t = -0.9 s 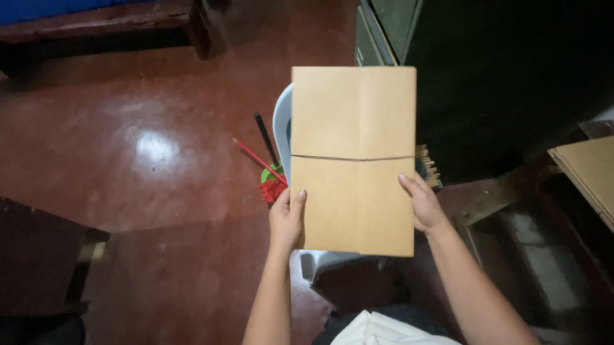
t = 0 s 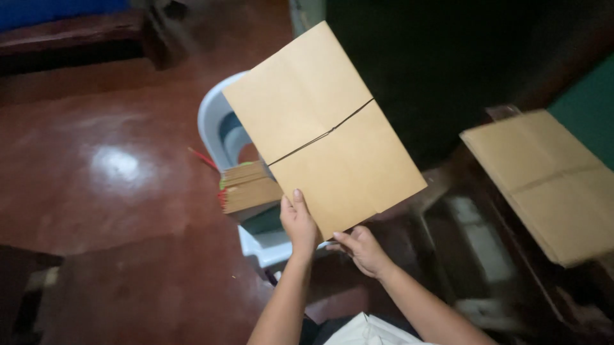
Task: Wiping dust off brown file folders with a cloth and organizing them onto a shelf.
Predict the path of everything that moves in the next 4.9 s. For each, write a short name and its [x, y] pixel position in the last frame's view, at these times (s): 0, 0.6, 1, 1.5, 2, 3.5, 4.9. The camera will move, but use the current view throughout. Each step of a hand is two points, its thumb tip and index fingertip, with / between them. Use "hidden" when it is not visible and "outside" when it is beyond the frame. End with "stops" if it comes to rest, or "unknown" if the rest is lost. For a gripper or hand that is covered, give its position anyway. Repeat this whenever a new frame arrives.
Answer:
brown file folder with black elastic cord: [324, 133] [512, 159] [590, 176] [589, 158] outside outside [498, 131]
left hand: [291, 192]/[297, 192] [407, 208]/[413, 202] [456, 215]/[444, 200] [465, 201]/[452, 179] [495, 198]/[479, 175] [578, 211]/[547, 183] [444, 211]/[447, 197]
right hand: [331, 234]/[329, 232] [433, 250]/[430, 237] [481, 260]/[479, 246] [489, 247]/[488, 235] [517, 245]/[515, 233] [588, 251]/[564, 248] [449, 221]/[440, 213]

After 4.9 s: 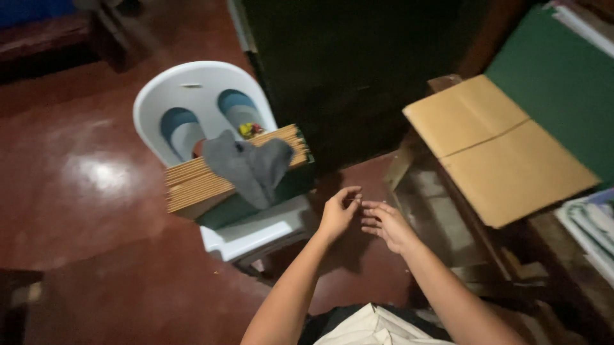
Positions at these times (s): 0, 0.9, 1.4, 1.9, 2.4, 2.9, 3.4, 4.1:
gray cloth: [248, 166] [248, 166] [243, 163] [238, 169] [235, 167] [236, 128] [194, 107] [295, 144]
brown file folder with black elastic cord: hidden hidden hidden hidden hidden [205, 178] [139, 121] [247, 165]
left hand: [359, 203]/[361, 189] [229, 217]/[225, 198] [225, 223]/[220, 200] [218, 214]/[219, 205] [211, 206]/[216, 203] [166, 167]/[167, 162] [132, 143]/[132, 143] [227, 194]/[205, 184]
right hand: [370, 211]/[364, 204] [254, 194]/[243, 164] [262, 189]/[246, 166] [250, 187]/[250, 171] [243, 172]/[249, 163] [242, 130]/[246, 113] [261, 134]/[204, 111] [301, 151]/[305, 132]

